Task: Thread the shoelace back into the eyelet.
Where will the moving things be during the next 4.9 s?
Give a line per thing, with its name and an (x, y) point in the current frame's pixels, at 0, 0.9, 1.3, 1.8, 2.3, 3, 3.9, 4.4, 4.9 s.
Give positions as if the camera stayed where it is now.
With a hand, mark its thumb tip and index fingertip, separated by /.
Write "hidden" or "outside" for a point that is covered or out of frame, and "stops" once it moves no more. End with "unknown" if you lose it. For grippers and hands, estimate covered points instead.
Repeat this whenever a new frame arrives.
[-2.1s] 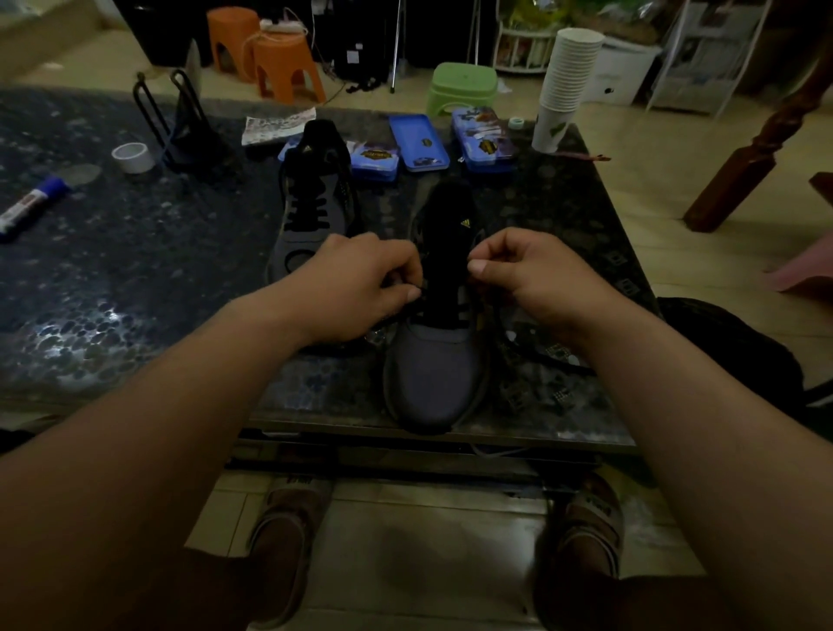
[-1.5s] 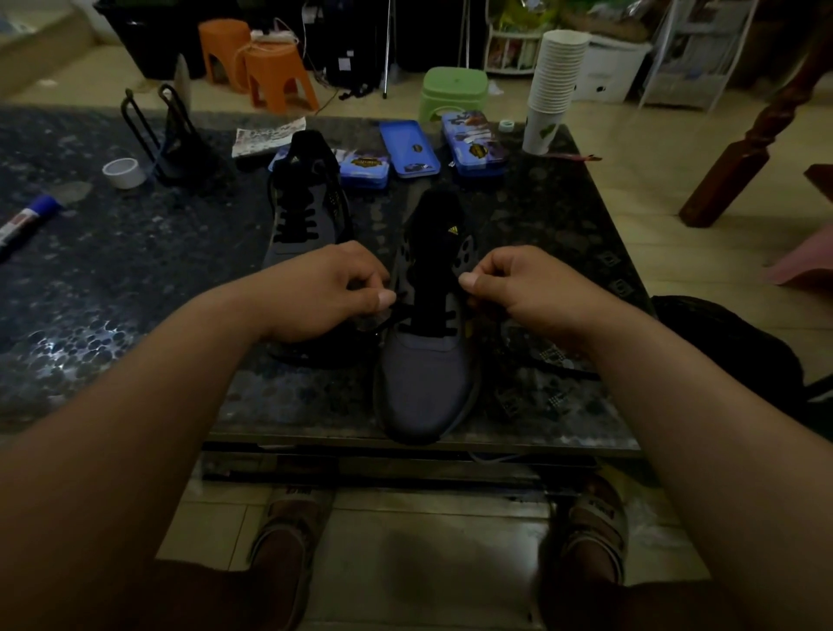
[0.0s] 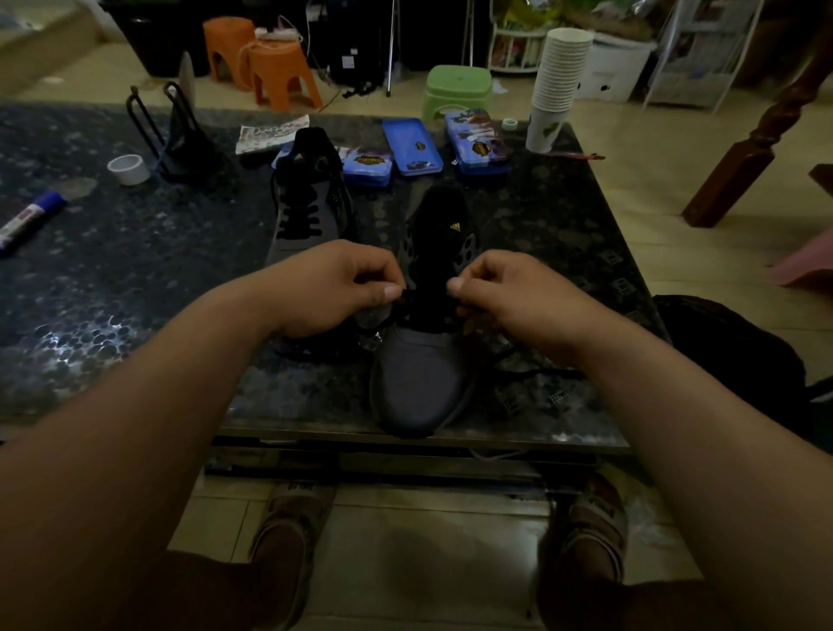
grey sneaker with yellow logo: (427, 315) (425, 314) (428, 314) (428, 316) (430, 314) (430, 314) (461, 332) (455, 325) (455, 324)
black shoelace: (431, 295) (436, 299) (449, 295) (468, 290) (447, 296) (494, 278) (497, 308) (495, 294) (501, 306)
left hand: (396, 292)/(399, 300) (400, 295)/(401, 297) (399, 283)/(404, 277) (417, 295)/(429, 286) (391, 323)/(381, 324) (379, 202)/(382, 215) (484, 263)/(482, 266) (456, 268)/(446, 258) (457, 291)/(460, 298)
right hand: (454, 285)/(463, 300) (472, 291)/(472, 305) (484, 282)/(479, 297) (504, 285)/(492, 289) (535, 229)/(536, 226) (574, 179)/(565, 174) (490, 277)/(485, 287) (493, 279)/(490, 292) (511, 266)/(503, 281)

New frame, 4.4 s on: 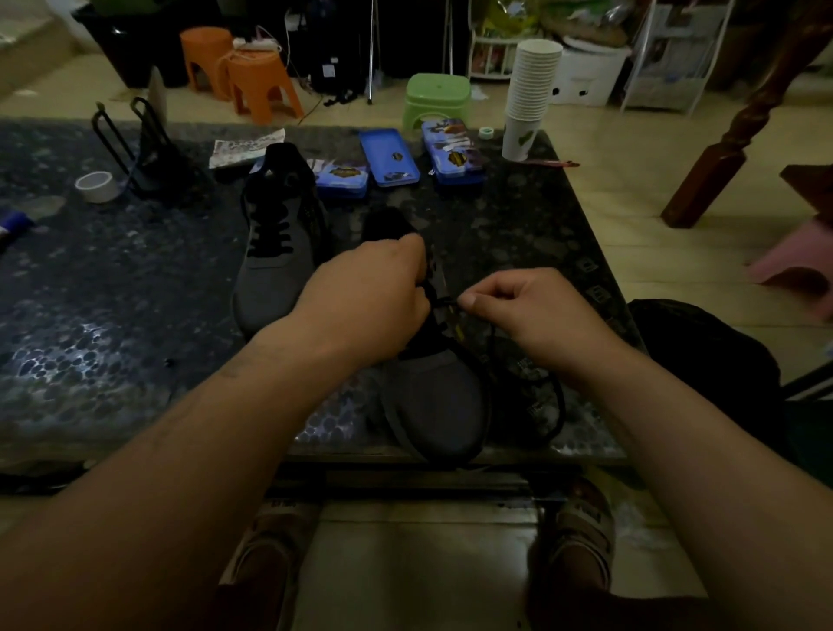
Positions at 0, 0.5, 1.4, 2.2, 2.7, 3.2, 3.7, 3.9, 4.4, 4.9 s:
grey sneaker with yellow logo: (428, 341) (428, 340) (427, 340) (425, 343) (421, 343) (428, 344) (419, 336) (420, 336) (421, 337) (393, 332)
black shoelace: (466, 310) (472, 321) (452, 328) (437, 314) (437, 314) (441, 314) (419, 307) (417, 309) (415, 309) (387, 304)
left hand: (426, 285)/(415, 275) (427, 308)/(431, 315) (420, 289)/(421, 297) (415, 298)/(435, 305) (421, 313)/(427, 323) (427, 298)/(429, 308) (336, 199)/(348, 201) (365, 218)/(364, 228) (396, 286)/(395, 290) (360, 230)/(355, 237)
right hand: (464, 295)/(461, 307) (482, 281)/(474, 296) (463, 313)/(463, 337) (450, 299)/(455, 314) (445, 306)/(452, 318) (449, 320)/(449, 312) (426, 336)/(456, 329) (452, 311)/(463, 301) (458, 290)/(411, 286) (434, 294)/(403, 297)

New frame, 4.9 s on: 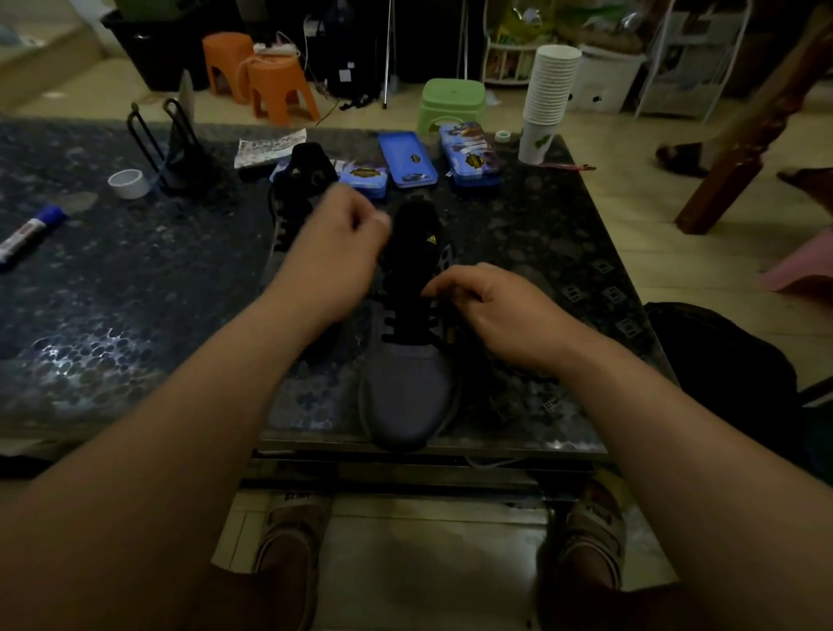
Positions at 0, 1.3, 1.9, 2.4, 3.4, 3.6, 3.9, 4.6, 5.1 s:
grey sneaker with yellow logo: (414, 325) (418, 329) (415, 335) (385, 310) (416, 340) (411, 339) (412, 339) (414, 329) (428, 338)
black shoelace: (411, 297) (435, 309) (425, 309) (387, 290) (428, 320) (426, 320) (430, 318) (425, 301) (439, 312)
left hand: (387, 225)/(382, 232) (418, 250)/(406, 270) (420, 249)/(415, 266) (368, 220)/(365, 237) (424, 306)/(423, 309) (424, 303)/(421, 306) (425, 302)/(421, 304) (409, 266)/(401, 269) (414, 270)/(409, 275)
right hand: (456, 289)/(425, 291) (458, 311)/(471, 321) (471, 283)/(423, 245) (442, 272)/(428, 265) (437, 338)/(442, 320) (436, 335)/(443, 334) (448, 329)/(448, 328) (480, 265)/(461, 279) (477, 298)/(483, 290)

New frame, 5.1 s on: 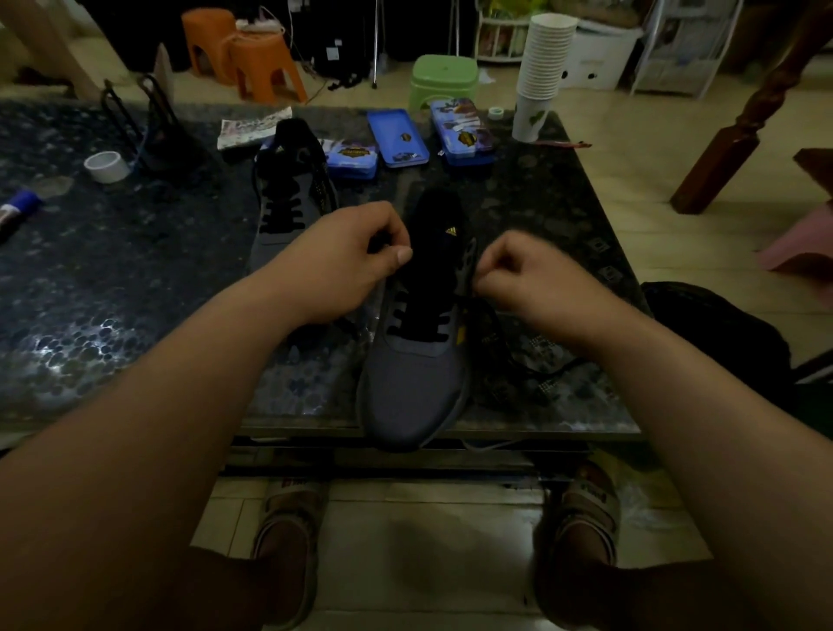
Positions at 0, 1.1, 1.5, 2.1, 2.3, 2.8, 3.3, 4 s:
grey sneaker with yellow logo: (422, 320) (420, 321) (420, 321) (420, 321) (420, 321) (408, 331) (415, 317) (420, 317)
black shoelace: (432, 293) (457, 253) (443, 298) (391, 277) (402, 280) (351, 289) (430, 290) (419, 295)
left hand: (405, 250)/(400, 255) (392, 230)/(367, 269) (458, 229)/(452, 248) (367, 264)/(378, 242) (400, 244)/(404, 257) (322, 210)/(331, 243) (350, 217)/(363, 239) (397, 227)/(413, 238)
right hand: (471, 278)/(477, 269) (495, 221)/(501, 238) (418, 213)/(427, 234) (412, 253)/(415, 253) (387, 248)/(393, 243) (381, 265)/(391, 257) (559, 210)/(562, 205) (467, 228)/(450, 206)

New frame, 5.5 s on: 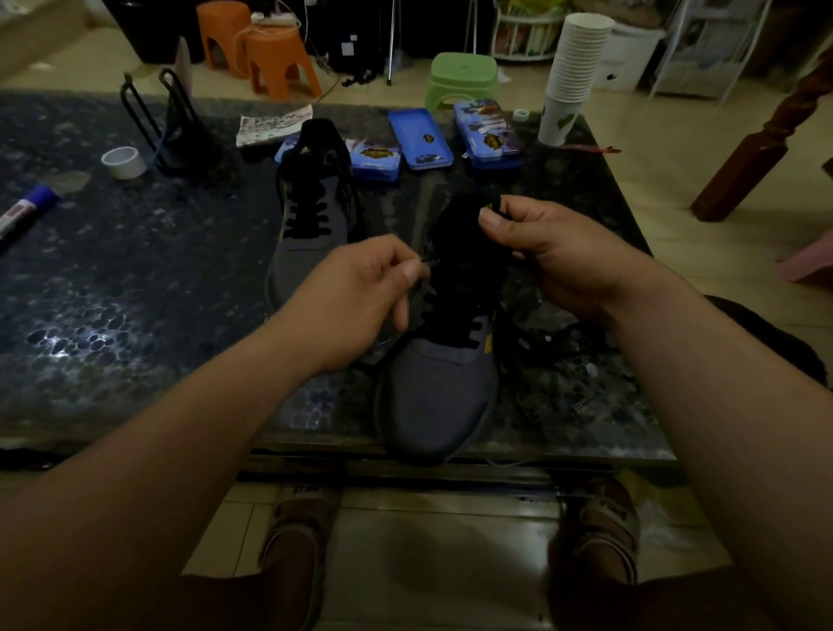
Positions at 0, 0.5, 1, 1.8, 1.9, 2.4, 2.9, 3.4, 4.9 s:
grey sneaker with yellow logo: (449, 328) (451, 329) (452, 330) (457, 334) (458, 335) (466, 339) (468, 342) (468, 342) (475, 341)
black shoelace: (449, 299) (450, 306) (454, 305) (464, 308) (469, 309) (477, 312) (473, 314) (473, 312) (501, 303)
left hand: (414, 262)/(424, 282) (420, 290)/(422, 305) (429, 285)/(433, 302) (449, 293)/(455, 303) (458, 296)/(461, 303) (462, 305)/(464, 305) (463, 305)/(470, 308) (458, 300)/(465, 305) (469, 322)/(464, 313)
right hand: (480, 222)/(457, 225) (478, 226)/(457, 226) (474, 227)/(457, 232) (464, 230)/(467, 249) (464, 229)/(471, 246) (504, 281)/(501, 277) (481, 307)/(485, 319) (482, 307)/(479, 314) (559, 232)/(558, 248)

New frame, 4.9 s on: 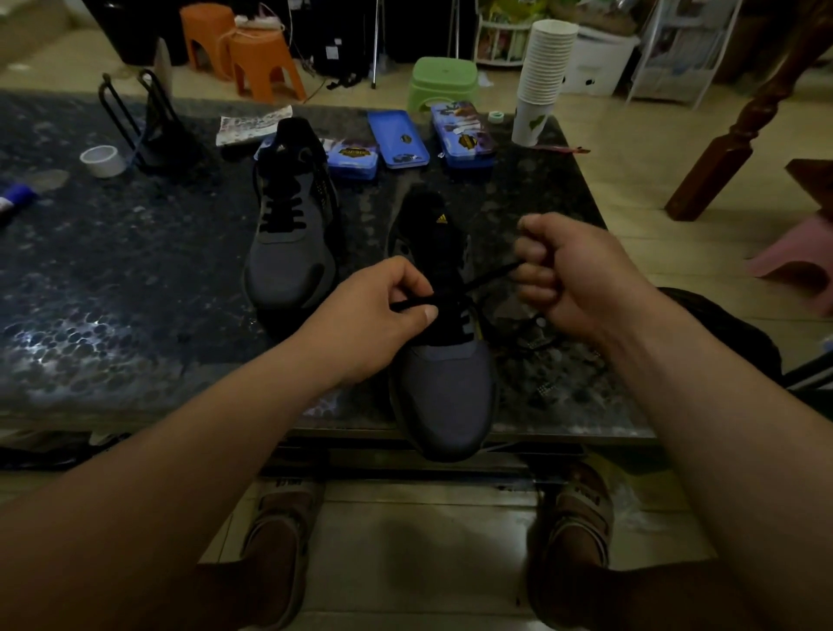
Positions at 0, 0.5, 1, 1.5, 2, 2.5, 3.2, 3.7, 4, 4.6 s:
black shoelace: (463, 289) (476, 283) (473, 280) (476, 281) (478, 304) (516, 241) (496, 315) (461, 304) (459, 285) (512, 311)
left hand: (434, 308)/(429, 299) (401, 262)/(415, 248) (423, 300)/(425, 273) (438, 321)/(436, 271) (441, 313)/(449, 276) (465, 266)/(433, 257) (429, 280)/(420, 327) (464, 268)/(446, 303) (445, 228)/(434, 239) (450, 249)/(439, 251)
right hand: (517, 223)/(514, 236) (585, 217)/(601, 225) (493, 264)/(498, 286) (540, 238)/(544, 253) (486, 305)/(494, 319) (568, 242)/(555, 207) (576, 314)/(562, 310) (461, 286)/(453, 283) (475, 256)/(470, 268) (487, 255)/(480, 266)

